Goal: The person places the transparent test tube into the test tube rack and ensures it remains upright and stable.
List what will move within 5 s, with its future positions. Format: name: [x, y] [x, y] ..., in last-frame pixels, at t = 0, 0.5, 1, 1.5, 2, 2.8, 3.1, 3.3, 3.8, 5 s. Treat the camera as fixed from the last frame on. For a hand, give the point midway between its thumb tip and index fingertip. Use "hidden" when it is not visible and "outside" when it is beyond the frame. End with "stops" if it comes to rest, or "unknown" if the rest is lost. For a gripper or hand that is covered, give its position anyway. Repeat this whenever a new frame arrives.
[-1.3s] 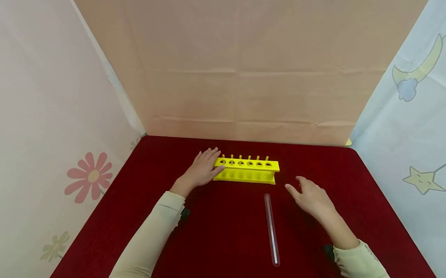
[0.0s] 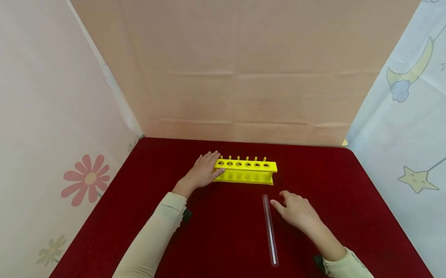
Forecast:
transparent test tube: [270, 230] [270, 230] [270, 230] [270, 230] [270, 230] [271, 229] [272, 227] [272, 225] [272, 221] [264, 202]
right hand: [281, 202] [277, 208] [274, 215] [273, 219] [272, 220] [272, 218] [273, 216] [273, 214] [271, 209] [266, 195]

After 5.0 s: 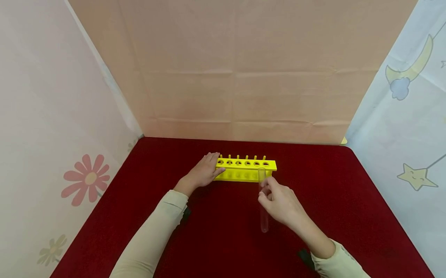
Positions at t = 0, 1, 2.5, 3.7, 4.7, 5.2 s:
transparent test tube: [263, 201] [256, 187] [245, 172] [239, 165] [236, 159] [234, 155]
right hand: [266, 193] [259, 182] [248, 167] [242, 159] [237, 153] [235, 150]

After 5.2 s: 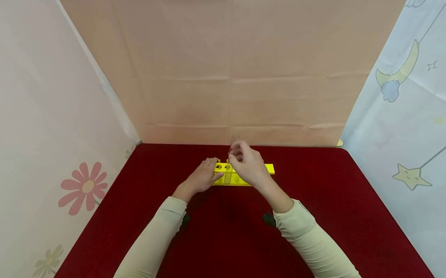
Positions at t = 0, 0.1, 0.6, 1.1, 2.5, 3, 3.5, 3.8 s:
transparent test tube: [231, 159] [231, 158] [228, 156] [226, 152] [222, 148] stops
right hand: [232, 154] [232, 153] [229, 151] [228, 149] [222, 144] stops

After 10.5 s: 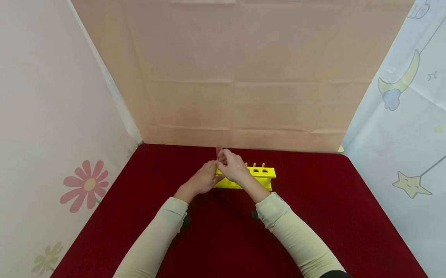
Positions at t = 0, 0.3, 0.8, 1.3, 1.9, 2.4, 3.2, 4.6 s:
right hand: [220, 162] [220, 162] [221, 162] [221, 162] [223, 161] [228, 161] [235, 161] [250, 160]

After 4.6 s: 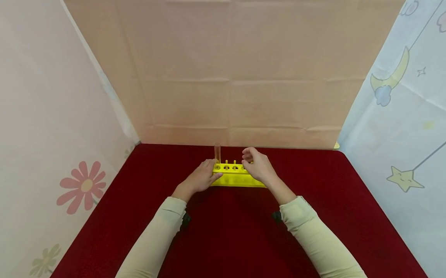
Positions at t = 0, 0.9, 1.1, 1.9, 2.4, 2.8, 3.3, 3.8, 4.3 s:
right hand: [246, 158] [253, 156] [254, 156] [260, 156] [263, 157] [265, 157] [270, 157] [274, 158] [277, 159]

